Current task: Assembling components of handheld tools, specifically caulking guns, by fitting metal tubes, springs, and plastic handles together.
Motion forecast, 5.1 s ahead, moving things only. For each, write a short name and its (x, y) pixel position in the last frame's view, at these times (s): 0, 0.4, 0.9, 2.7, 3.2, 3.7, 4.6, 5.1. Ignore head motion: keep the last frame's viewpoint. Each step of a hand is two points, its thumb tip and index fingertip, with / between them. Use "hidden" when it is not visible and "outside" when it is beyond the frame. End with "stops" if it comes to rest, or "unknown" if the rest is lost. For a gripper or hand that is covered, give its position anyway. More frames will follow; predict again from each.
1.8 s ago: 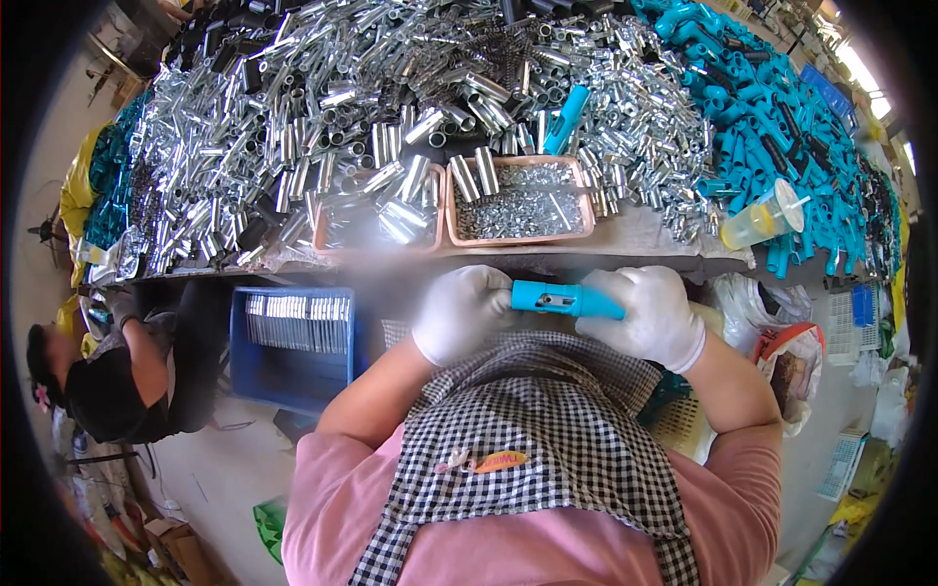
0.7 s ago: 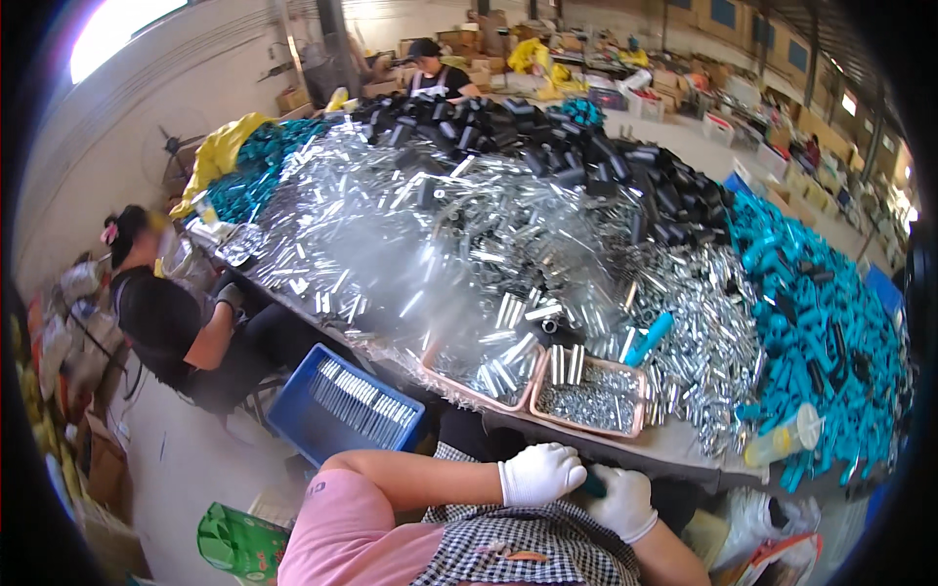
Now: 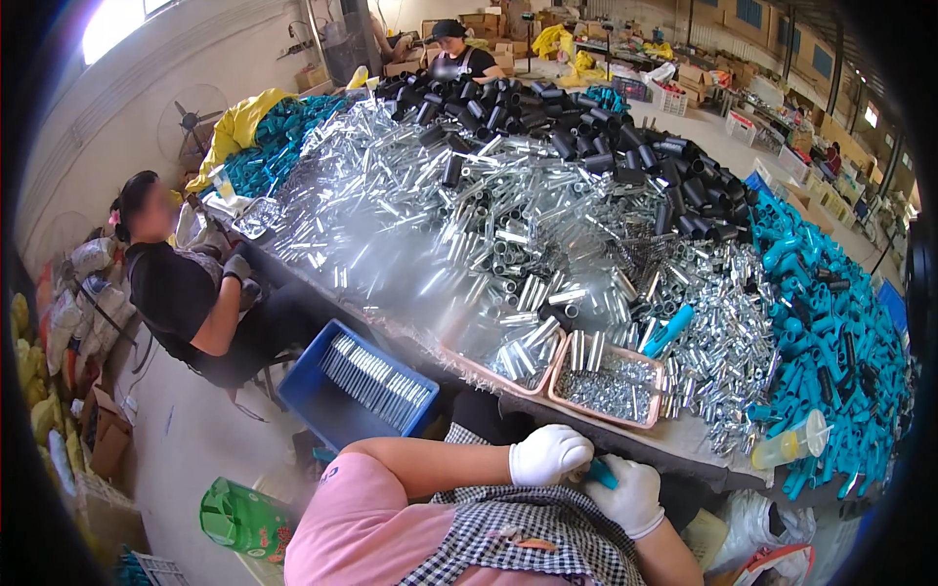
teal plastic barrel: (601, 473) (600, 478) (601, 475) (577, 488) (593, 491) (613, 478) (603, 458) (616, 480)
left hand: (583, 475)/(585, 463) (583, 469)/(587, 459) (591, 463)/(590, 453) (556, 494)/(570, 466) (566, 498)/(583, 476) (617, 407)/(609, 401) (614, 396)/(612, 389) (596, 473)/(596, 465)
right hand: (582, 484)/(600, 474) (586, 486)/(599, 468) (584, 486)/(599, 466) (576, 508)/(591, 482) (596, 505)/(612, 478) (614, 513)/(631, 483) (609, 494)/(623, 467) (612, 497)/(624, 468)

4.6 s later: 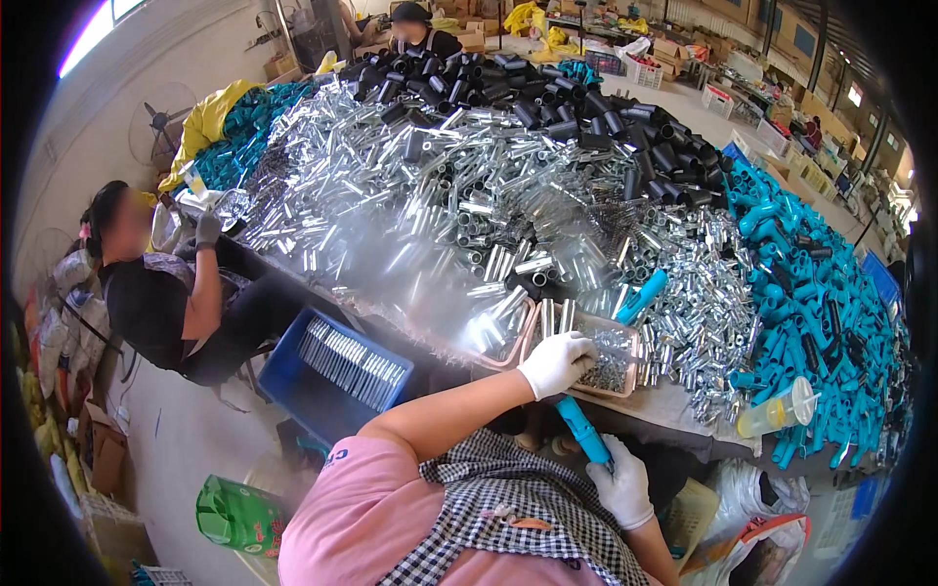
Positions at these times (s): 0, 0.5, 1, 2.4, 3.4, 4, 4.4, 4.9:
teal plastic barrel: (582, 431) (596, 453) (594, 470) (597, 427) (572, 470) (602, 420) (611, 420) (586, 435)
left hand: (590, 366)/(588, 359) (575, 446)/(575, 438) (568, 459)/(586, 445) (575, 381)/(589, 379) (545, 472)/(553, 451) (565, 343)/(540, 323) (528, 284)/(507, 280) (530, 329)/(548, 291)
right hand: (590, 468)/(603, 440) (593, 471)/(604, 441) (592, 484)/(594, 460) (606, 451)/(592, 425) (576, 492)/(574, 453) (600, 453)/(604, 412) (625, 444)/(605, 425) (613, 459)/(576, 435)

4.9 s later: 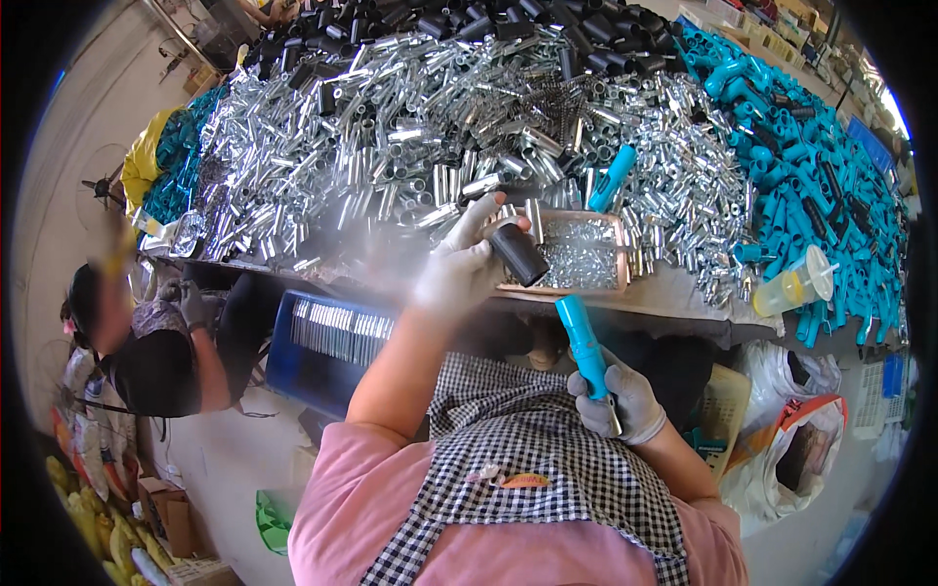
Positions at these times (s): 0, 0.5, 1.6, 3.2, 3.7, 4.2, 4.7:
teal plastic barrel: (583, 346) (582, 348) (519, 384) (588, 334) (605, 321) (601, 332) (581, 358)
black plastic sleeve: (519, 253) (538, 276) (520, 340) (602, 330) (615, 316) (611, 329) (611, 364)
teal pistol-grip handle: hidden hidden hidden hidden (816, 209) (889, 236) (706, 376)
metal plunger rod: (614, 416) (611, 423) (519, 419) hidden hidden hidden (508, 334)
dark coil spring: hidden hidden hidden (636, 323) (641, 312) (637, 326) (644, 369)
left hand: (484, 243)/(495, 196) (511, 263)/(543, 251) (512, 297)/(533, 308) (610, 351)/(600, 326) (624, 338)/(608, 322) (618, 353)/(609, 332) (578, 369)/(589, 343)
right hand: (619, 367)/(574, 347) (618, 376)/(570, 352) (559, 321)/(557, 298) (715, 369)/(723, 354) (812, 225)/(825, 210) (886, 252)/(883, 223) (697, 403)/(685, 360)

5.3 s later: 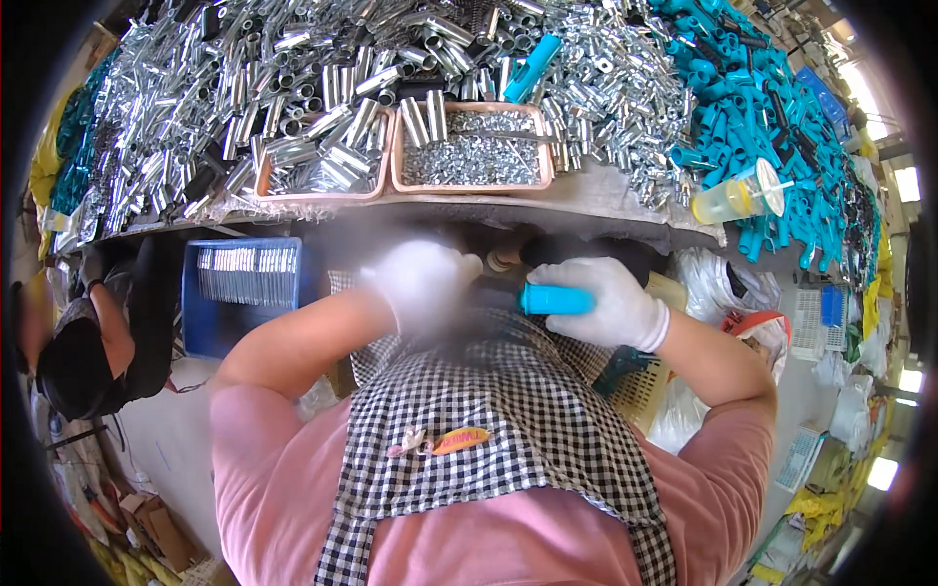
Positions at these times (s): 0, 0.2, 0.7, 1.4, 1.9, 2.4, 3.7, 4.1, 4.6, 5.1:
black plastic sleeve: (497, 294) (492, 281) (473, 314) (430, 210) (477, 297) (475, 318) (440, 236) hidden hidden hidden
teal pistol-grip handle: (569, 302) (563, 290) (560, 284) (525, 203) (569, 290) (561, 311) (484, 282) (405, 294) (431, 325) hidden
metal plunger rod: (377, 252) (366, 255) (345, 250) (317, 242) hidden hidden hidden hidden (497, 279) hidden
left hand: (454, 310)/(456, 284) (451, 287)/(452, 261) (440, 354)/(444, 335) (418, 236)/(419, 211) (452, 291)/(449, 275) (455, 306)/(456, 284) (407, 149)/(413, 160) (423, 268)/(407, 275) (489, 289)/(500, 304) (529, 286)/(534, 285)
right hand: (550, 325)/(533, 295) (543, 320)/(525, 269) (530, 321)/(519, 314) (560, 262)/(549, 196) (606, 241)/(584, 187) (600, 255)/(574, 210) (482, 283)/(464, 235) (558, 232)/(569, 197) (654, 214)/(661, 193) (664, 186)/(659, 171)

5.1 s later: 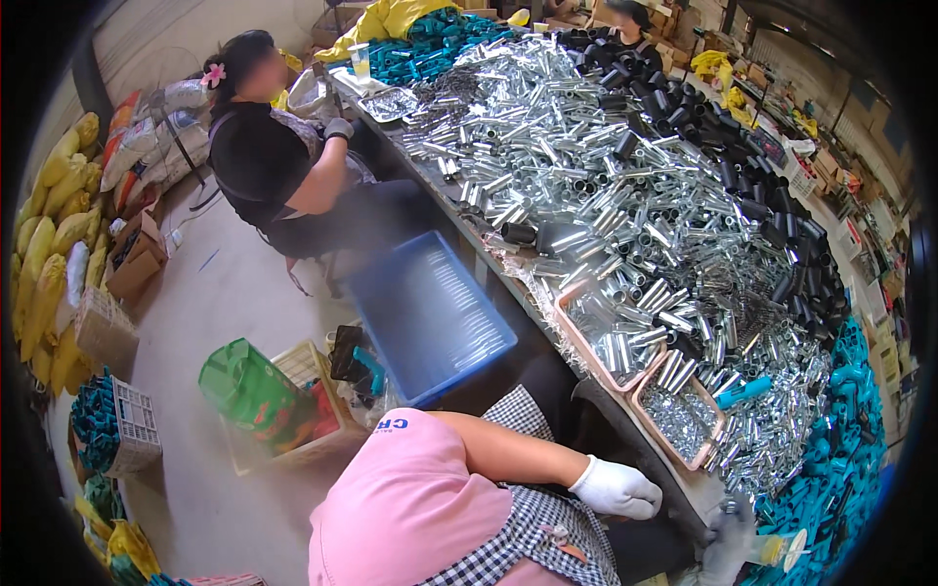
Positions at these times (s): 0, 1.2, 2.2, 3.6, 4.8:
metal plunger rod: hidden (646, 518) (648, 529) (632, 532) (608, 511)
left hand: (646, 516)/(642, 518) (629, 529)/(628, 519) (630, 537)/(633, 526) (617, 542)/(619, 533) (595, 510)/(592, 504)
right hand: (742, 514)/(747, 504) (648, 525)/(660, 499) (640, 533)/(654, 538) (632, 539)/(640, 537) (609, 527)/(622, 528)

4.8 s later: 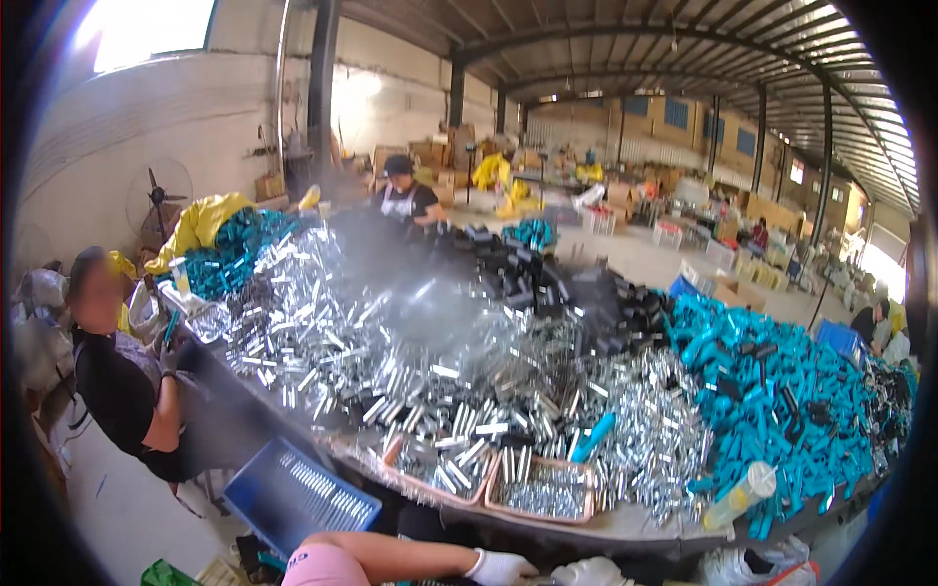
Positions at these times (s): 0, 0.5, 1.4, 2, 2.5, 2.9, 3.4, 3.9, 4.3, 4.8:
teal pistol-grip handle: hidden hidden hidden outside outside outside (513, 578) (539, 565) (534, 560) (544, 562)
metal plunger rod: (541, 580) (542, 577) (523, 515) hidden hidden hidden hidden hidden hidden hidden
left hand: (530, 585)/(528, 583) outside/(523, 583) (526, 526)/(517, 516) (547, 561)/(556, 574) (553, 578)/outside (531, 579)/(537, 579) (518, 563)/(531, 570) (523, 552)/(533, 568) (526, 553)/(538, 571) (538, 569)/(544, 580)
right hand: outside/(561, 584) outside/(555, 572) (561, 574)/(553, 541) (556, 576)/(552, 579) (546, 585)/(545, 585) (529, 581)/(525, 584) (508, 559)/(506, 562) (543, 543)/(541, 550) (544, 564)/(537, 567) (525, 572)/(535, 570)

